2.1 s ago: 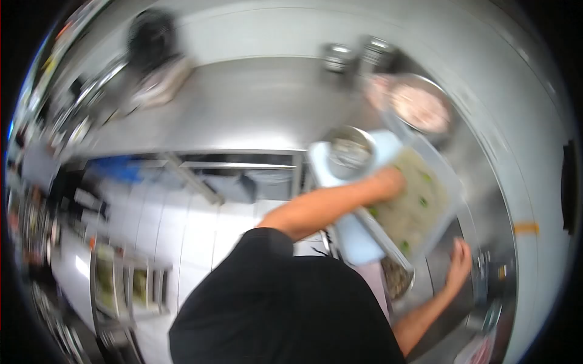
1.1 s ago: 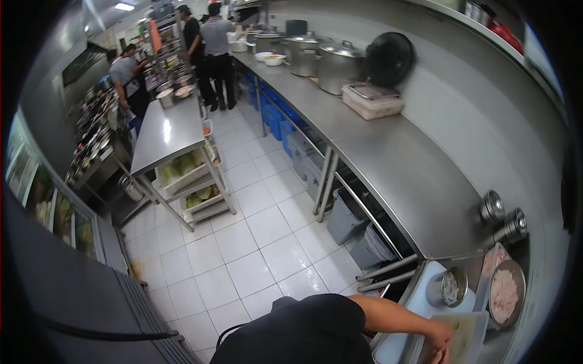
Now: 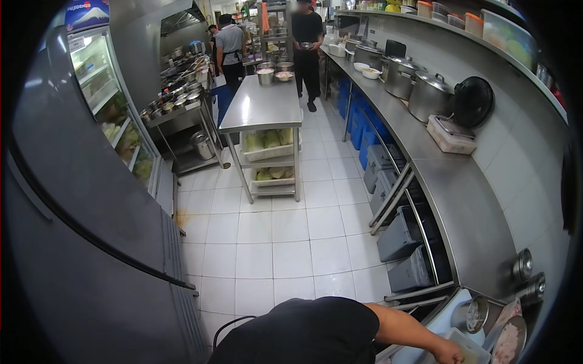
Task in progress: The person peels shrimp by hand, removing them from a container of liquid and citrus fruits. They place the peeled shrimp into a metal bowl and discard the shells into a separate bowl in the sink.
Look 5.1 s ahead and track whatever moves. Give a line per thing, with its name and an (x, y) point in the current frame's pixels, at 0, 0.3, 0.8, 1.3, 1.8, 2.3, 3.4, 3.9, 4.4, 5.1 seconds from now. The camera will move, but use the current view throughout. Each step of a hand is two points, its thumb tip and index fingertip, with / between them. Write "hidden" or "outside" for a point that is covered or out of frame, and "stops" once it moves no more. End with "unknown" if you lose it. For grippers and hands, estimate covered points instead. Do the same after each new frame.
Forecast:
raw shrimp: hidden hidden hidden hidden outside (482, 311) hidden hidden hidden hidden

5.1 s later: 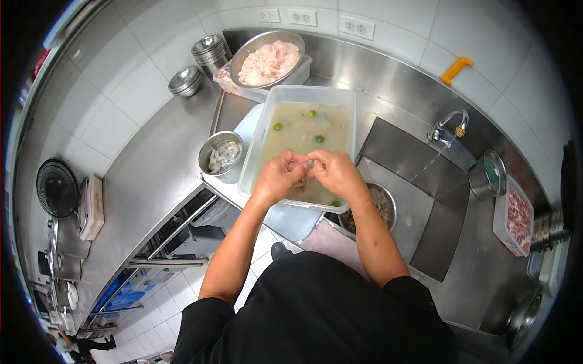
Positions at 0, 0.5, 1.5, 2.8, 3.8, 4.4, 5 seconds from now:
raw shrimp: (309, 165) (296, 150) (287, 152) hidden hidden hidden hidden
raw shrimp: hidden hidden hidden hidden (295, 141) (297, 147) (300, 154)
left hand: (306, 165)/(305, 162) (289, 156)/(293, 141) (282, 143)/(287, 147) (237, 138)/(232, 126) (294, 150)/(293, 154) (293, 139)/(295, 142) (287, 175)/(289, 173)
right hand: (316, 161)/(311, 157) (308, 155)/(302, 150) (325, 163)/(326, 163) (386, 172)/(389, 169) (314, 146)/(322, 149) (302, 152)/(304, 146) (383, 174)/(383, 168)

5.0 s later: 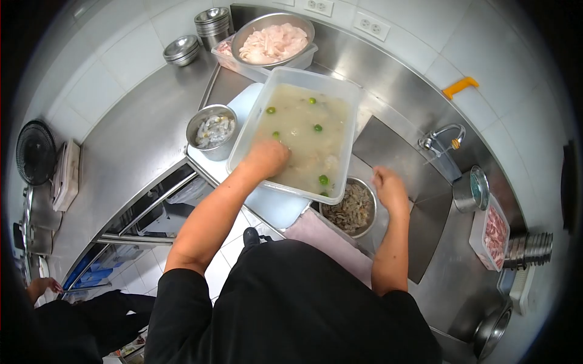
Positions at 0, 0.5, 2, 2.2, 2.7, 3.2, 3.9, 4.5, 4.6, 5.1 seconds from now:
raw shrimp: (301, 139) (302, 145) (291, 138) (293, 134) (223, 112) hidden hidden hidden hidden hidden
raw shrimp: hidden hidden hidden hidden hidden hidden (294, 128) (303, 138) stops
left hand: (279, 159)/(280, 157) (300, 148)/(296, 146) (294, 141)/(290, 136) (294, 131)/(298, 133) (238, 113)/(232, 101) (285, 171)/(284, 163) (293, 138)/(292, 121) (301, 124)/(301, 130) (303, 128)/(301, 132) (275, 148)/(273, 146)
right hand: (376, 172)/(377, 166) (307, 151)/(303, 139) (306, 147)/(308, 151) (295, 152)/(302, 157) (366, 161)/(364, 163) (326, 162)/(324, 158) (300, 143)/(301, 118) (311, 148)/(312, 142) (315, 153)/(316, 147) (373, 172)/(376, 168)

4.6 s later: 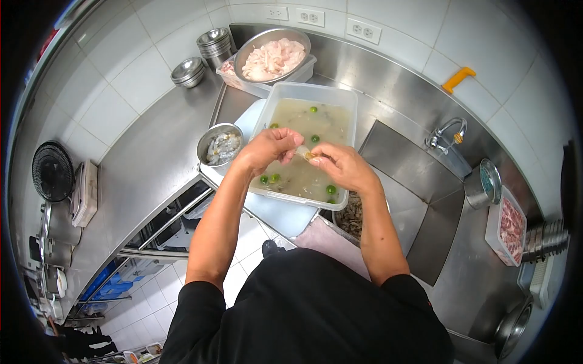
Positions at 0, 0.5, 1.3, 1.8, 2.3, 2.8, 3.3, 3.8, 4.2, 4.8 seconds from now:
raw shrimp: (302, 151) (302, 153) (300, 155) (301, 147) (304, 152) (304, 147) (323, 157) hidden hidden hidden
left hand: (301, 139)/(300, 143) (280, 161)/(279, 159) (298, 157)/(297, 153) (290, 151)/(295, 140) (292, 161)/(290, 142) (304, 148)/(309, 147) (317, 141)/(326, 145) (247, 135)/(243, 119) (281, 184)/(278, 171) (302, 148)/(299, 141)
right hand: (314, 162)/(314, 156) (378, 176)/(381, 172) (309, 154)/(304, 147) (312, 148)/(304, 144) (317, 158)/(320, 152) (370, 170)/(374, 163) (332, 169)/(337, 173) (360, 163)/(356, 151) (306, 164)/(301, 164) (312, 147)/(310, 136)

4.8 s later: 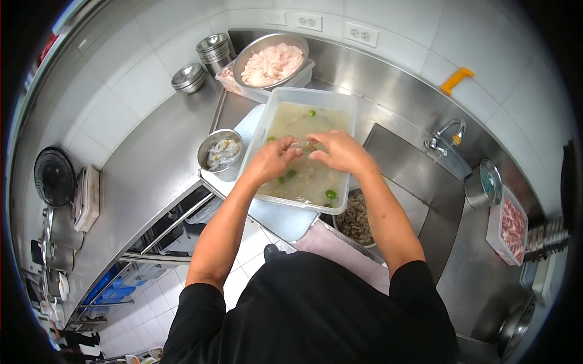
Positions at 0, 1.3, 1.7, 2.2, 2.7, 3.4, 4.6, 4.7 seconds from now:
raw shrimp: (302, 145) hidden (281, 159) (299, 159) (302, 163) (302, 153) (320, 157) (322, 159)
left hand: (300, 153)/(298, 146) (286, 165)/(285, 163) (283, 155)/(284, 156) (293, 160)/(293, 158) (293, 160)/(297, 156) (299, 158)/(296, 149) (315, 160)/(313, 154) (323, 162)/(319, 157)
right hand: (311, 152)/(309, 141) (362, 168)/(364, 158) (304, 169)/(306, 167) (301, 164)/(298, 156) (311, 158)/(299, 154) (305, 156)/(311, 158) (344, 170)/(347, 154) (335, 166)/(334, 155)

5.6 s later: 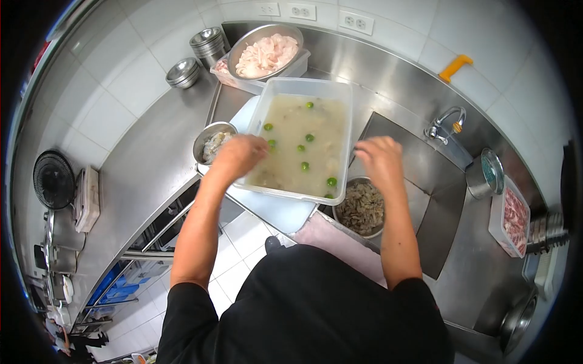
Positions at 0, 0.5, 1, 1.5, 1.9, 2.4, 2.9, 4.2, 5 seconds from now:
raw shrimp: hidden (283, 156) (301, 144) (291, 142) (291, 148) (293, 156) (299, 159) (292, 151) hidden
left hand: (261, 157)/(261, 147) (285, 157)/(279, 164) (291, 145)/(293, 148) (289, 137)/(288, 140) (287, 169)/(290, 163) (293, 157)/(293, 157) (295, 159)/(294, 157) (291, 148)/(292, 152) (277, 165)/(277, 162)
right hand: (361, 157)/(359, 149) (309, 159)/(311, 158) (306, 150)/(306, 140) (321, 152)/(321, 149) (374, 177)/(375, 173) (301, 158)/(298, 150) (305, 156)/(302, 151) (301, 157)/(302, 156) (373, 170)/(374, 161)

